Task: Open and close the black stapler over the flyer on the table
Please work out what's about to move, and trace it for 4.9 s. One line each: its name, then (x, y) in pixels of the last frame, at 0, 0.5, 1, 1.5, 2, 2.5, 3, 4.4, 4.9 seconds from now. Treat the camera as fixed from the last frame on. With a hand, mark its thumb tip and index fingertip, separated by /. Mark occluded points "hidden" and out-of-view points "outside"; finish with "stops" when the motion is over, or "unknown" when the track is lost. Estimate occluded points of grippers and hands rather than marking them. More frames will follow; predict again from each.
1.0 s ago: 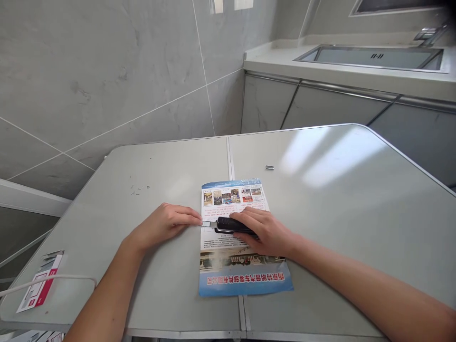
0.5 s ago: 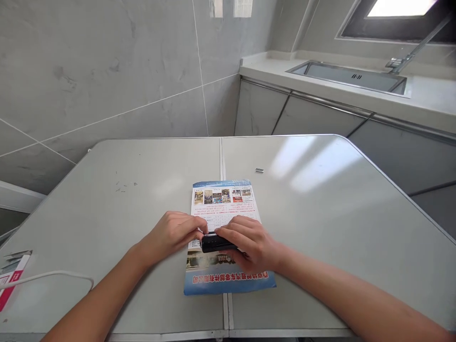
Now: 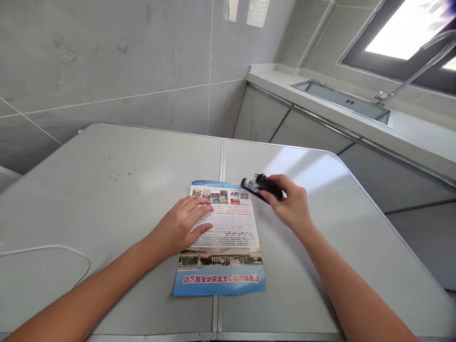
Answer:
black stapler with orange button: (262, 187) (264, 197) (255, 195) (249, 197) (282, 192) (251, 214) (272, 242) (301, 257) (301, 257)
blue and white printed flyer: (221, 233) (222, 234) (221, 236) (221, 236) (221, 236) (221, 236) (251, 239) (261, 238) (261, 238)
left hand: (208, 222)/(213, 213) (220, 238)/(228, 216) (220, 240)/(229, 219) (221, 240)/(230, 218) (218, 239)/(227, 217) (201, 203)/(205, 201) (190, 190)/(191, 198) (184, 184)/(168, 201) (190, 186)/(183, 203)
right hand: (263, 193)/(265, 185) (272, 205)/(268, 201) (267, 207)/(260, 206) (270, 210)/(260, 209) (285, 199)/(284, 196) (237, 215)/(243, 214) (254, 238)/(254, 229) (289, 184)/(298, 191) (289, 184)/(295, 192)

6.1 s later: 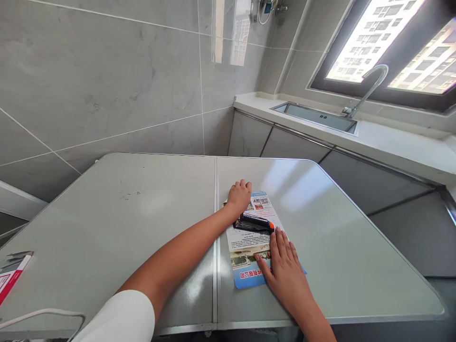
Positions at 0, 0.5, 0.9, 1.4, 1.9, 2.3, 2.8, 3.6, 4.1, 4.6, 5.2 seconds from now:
blue and white printed flyer: (256, 236) (255, 237) (252, 234) (211, 234) (175, 237) (165, 235) (165, 235) (170, 238) (174, 241) stops
strip of silver staples: hidden hidden hidden (216, 181) (181, 184) (178, 183) (176, 183) hidden hidden (188, 188) (188, 188)
left hand: (245, 191)/(247, 187) (238, 192)/(238, 188) (229, 189)/(230, 184) (212, 184)/(213, 183) (179, 185)/(180, 186) (175, 184)/(176, 185) (172, 184)/(177, 185) (177, 188)/(181, 183) (186, 193)/(192, 187) (184, 191)/(188, 187) (187, 194)/(188, 196)
right hand: (257, 256)/(273, 231) (265, 257)/(275, 229) (260, 255)/(267, 225) (224, 280)/(223, 251) (193, 284)/(184, 255) (172, 281)/(173, 253) (176, 280)/(176, 257) (189, 279)/(188, 264) (203, 276)/(193, 266) (227, 203)/(226, 208) (212, 228)/(207, 227)

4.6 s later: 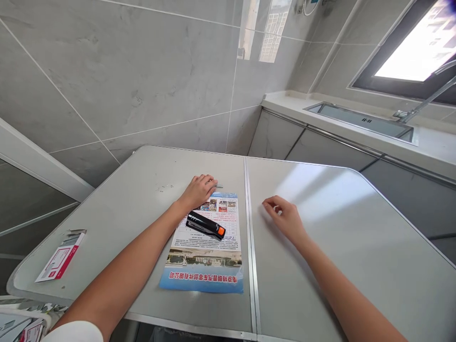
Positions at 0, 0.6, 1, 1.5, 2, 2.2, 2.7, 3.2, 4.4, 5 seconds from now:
black stapler with orange button: (206, 226) (206, 226) (206, 226) (206, 226) (206, 226) (206, 226) (206, 226) (206, 226) (257, 227) (258, 227)
blue and white printed flyer: (207, 237) (207, 237) (206, 236) (225, 240) (235, 248) (235, 249) (242, 250) (250, 251) (251, 247) (251, 247)
left hand: (216, 189)/(219, 184) (219, 192)/(218, 194) (217, 191)/(216, 193) (229, 191)/(226, 194) (235, 202)/(241, 203) (235, 203)/(243, 206) (243, 210)/(250, 207) (244, 215)/(254, 213) (241, 204)/(248, 204) (234, 209)/(246, 215)
right hand: (265, 207)/(262, 211) (248, 230)/(242, 228) (243, 261)/(234, 260) (262, 260)/(259, 265) (276, 264)/(263, 257) (271, 247)/(262, 247) (271, 247)/(268, 247) (276, 242)/(275, 244) (252, 233)/(249, 222) (257, 234)/(258, 221)

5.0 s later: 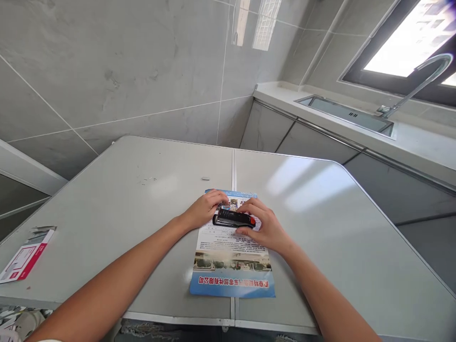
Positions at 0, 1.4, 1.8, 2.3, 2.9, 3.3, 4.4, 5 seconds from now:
black stapler with orange button: (234, 219) (233, 220) (236, 220) (242, 209) (248, 203) (240, 221) stops
strip of silver staples: hidden hidden hidden hidden (213, 200) (217, 200) (227, 201) (268, 186)
left hand: (218, 203)/(229, 208) (221, 219)/(230, 212) (217, 202)/(229, 195) (212, 197)/(228, 193) (216, 200)/(228, 197) (217, 193)/(223, 188) (222, 201)/(220, 195) (204, 185)/(209, 184)
right hand: (238, 227)/(240, 214) (251, 215)/(268, 219) (236, 224)/(232, 213) (251, 218)/(236, 216) (257, 211)/(248, 200) (240, 227)/(239, 215) (238, 220)/(231, 205) (272, 196)/(269, 189)

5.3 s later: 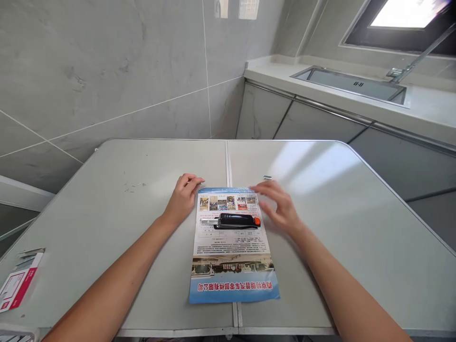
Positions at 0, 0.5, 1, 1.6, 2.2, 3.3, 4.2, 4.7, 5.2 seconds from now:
black stapler with orange button: (237, 221) (243, 205) (240, 212) stops
strip of silver staples: (201, 182) (212, 197) hidden hidden hidden hidden hidden hidden hidden
left hand: (198, 185)/(206, 182) (210, 201)/(216, 193) (217, 216)/(228, 213) (218, 217)/(229, 216) (219, 217)/(228, 214) (220, 216)/(229, 215) (219, 216)/(228, 213) (221, 216)/(226, 214) (222, 218)/(228, 219)
right hand: (257, 203)/(250, 188) (243, 211)/(238, 198) (240, 216)/(234, 205) stops

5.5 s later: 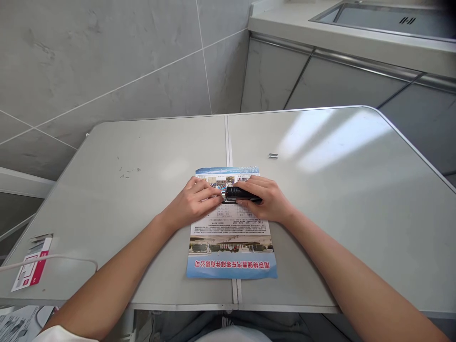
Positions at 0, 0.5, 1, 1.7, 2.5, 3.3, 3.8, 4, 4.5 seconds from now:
black stapler with orange button: (242, 195) (242, 195) (243, 195) (243, 195) (248, 198) (291, 171) (279, 183) (278, 183) (274, 186)
left hand: (218, 200)/(223, 203) (219, 200)/(223, 200) (219, 199)/(224, 199) (219, 200)/(224, 200) (219, 205)/(221, 205) (233, 219)/(239, 200) (231, 218)/(237, 201) (231, 221)/(239, 203) (232, 221)/(239, 204)
right hand: (240, 199)/(232, 189) (240, 200)/(233, 189) (240, 199)/(233, 189) (240, 199)/(233, 189) (243, 204)/(236, 194) (285, 174)/(285, 161) (273, 189)/(269, 176) (271, 190)/(267, 178) (268, 190)/(262, 186)

